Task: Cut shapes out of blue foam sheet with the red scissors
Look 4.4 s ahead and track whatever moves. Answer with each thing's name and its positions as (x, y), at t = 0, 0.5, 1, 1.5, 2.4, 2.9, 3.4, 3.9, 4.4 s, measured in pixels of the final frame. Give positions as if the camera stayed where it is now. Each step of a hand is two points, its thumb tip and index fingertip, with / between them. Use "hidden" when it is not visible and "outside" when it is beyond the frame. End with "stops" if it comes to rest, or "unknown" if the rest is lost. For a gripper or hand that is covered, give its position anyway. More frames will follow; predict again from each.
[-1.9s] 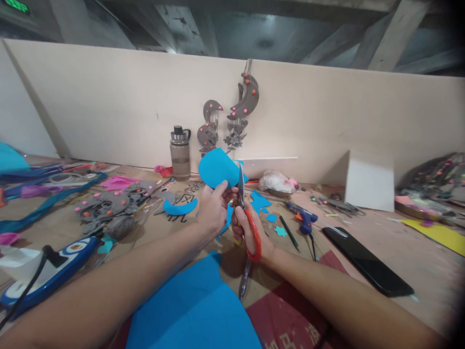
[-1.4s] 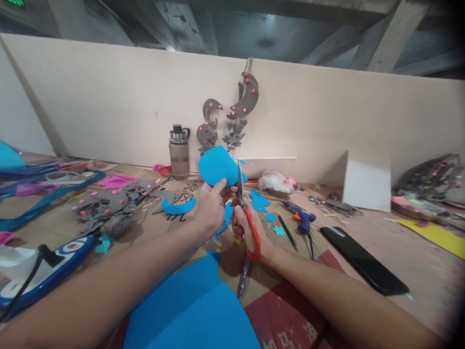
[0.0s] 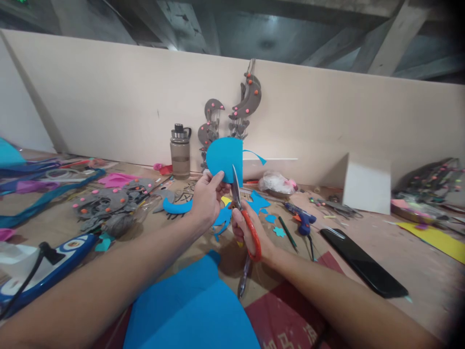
small curved blue foam piece: (225, 160) (227, 159) (228, 161) (229, 161) (230, 161) (232, 163) (232, 164) (227, 167) (232, 169)

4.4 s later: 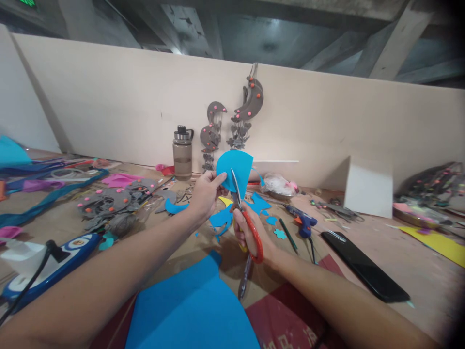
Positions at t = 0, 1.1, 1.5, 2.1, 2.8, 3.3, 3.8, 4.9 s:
small curved blue foam piece: (234, 171) (232, 173) (233, 173) (229, 176) (233, 179) stops
left hand: (230, 171)/(223, 180) (228, 168)/(219, 178) (229, 170)/(220, 178) (224, 164)/(219, 173) (229, 168)/(221, 177) (228, 169)/(221, 178) (227, 169)/(221, 178) (225, 165)/(219, 173)

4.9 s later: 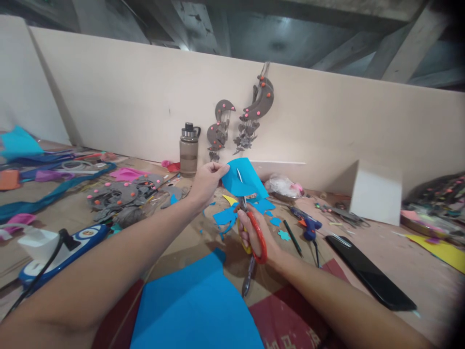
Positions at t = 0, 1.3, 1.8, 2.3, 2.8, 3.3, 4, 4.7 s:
small curved blue foam piece: (240, 180) (246, 184) (247, 184) (248, 184) (251, 184) (251, 184) (254, 187) (254, 189)
left hand: (233, 164)/(226, 171) (238, 168)/(231, 175) (238, 169)/(231, 176) (236, 167)/(231, 176) (240, 171)/(233, 177) stops

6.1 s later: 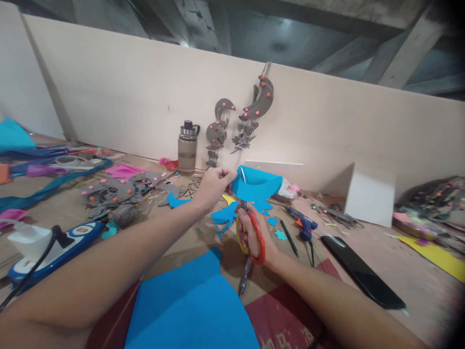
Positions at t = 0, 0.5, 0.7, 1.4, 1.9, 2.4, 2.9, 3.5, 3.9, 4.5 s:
small curved blue foam piece: (254, 189) (256, 190) (256, 190) (256, 191) (256, 191) (256, 191) (256, 194) (221, 197) stops
left hand: (240, 172)/(235, 181) (241, 173)/(236, 182) (243, 174)/(236, 183) (244, 174)/(237, 183) (243, 174)/(236, 184) (242, 175)/(235, 184) (240, 176)/(236, 183) (231, 172)/(226, 175) (233, 175)/(227, 175) (233, 176)/(233, 174)

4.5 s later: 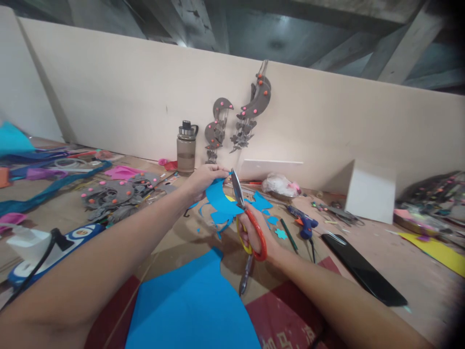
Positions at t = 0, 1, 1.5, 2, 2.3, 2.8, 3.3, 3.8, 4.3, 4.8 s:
red and yellow handled scissors: (242, 204) (247, 204) (248, 205) (247, 203) (246, 201) (274, 192) (277, 206) (297, 208) (296, 210) hidden
small curved blue foam piece: (219, 199) (187, 193) (183, 195) (175, 200) stops
large blue foam sheet: (193, 309) (193, 309) (193, 309) (193, 309) (193, 309) (193, 309) (193, 309) (193, 309) (193, 309) (206, 346)
left hand: (232, 176)/(231, 174) (186, 183)/(180, 180) unknown
right hand: (235, 213)/(240, 218) (240, 203)/(238, 212) (241, 204)/(238, 213) (240, 203)/(239, 214) (241, 200)/(238, 211) (266, 188)/(263, 195) (272, 201)/(268, 211) (294, 202)/(284, 212) (286, 205)/(283, 211) unknown

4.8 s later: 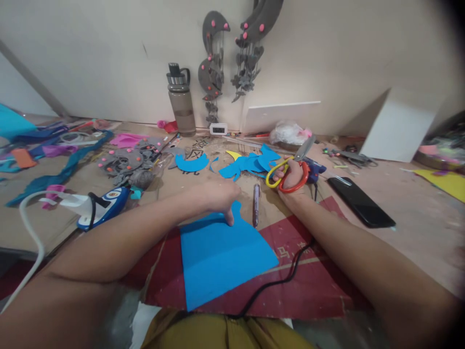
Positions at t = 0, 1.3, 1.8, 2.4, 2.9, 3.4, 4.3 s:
red and yellow handled scissors: hidden hidden (282, 145) (332, 98) (296, 87) (237, 117) (238, 119)
large blue foam sheet: (222, 255) (235, 175) (235, 173) (273, 86) (225, 31) (191, 31) (193, 26)
left hand: (230, 225)/(227, 206) (217, 164)/(220, 150) (225, 150)/(231, 131) (258, 103)/(249, 87) (224, 68)/(210, 57) (200, 62)/(189, 58) (207, 66)/(203, 72)

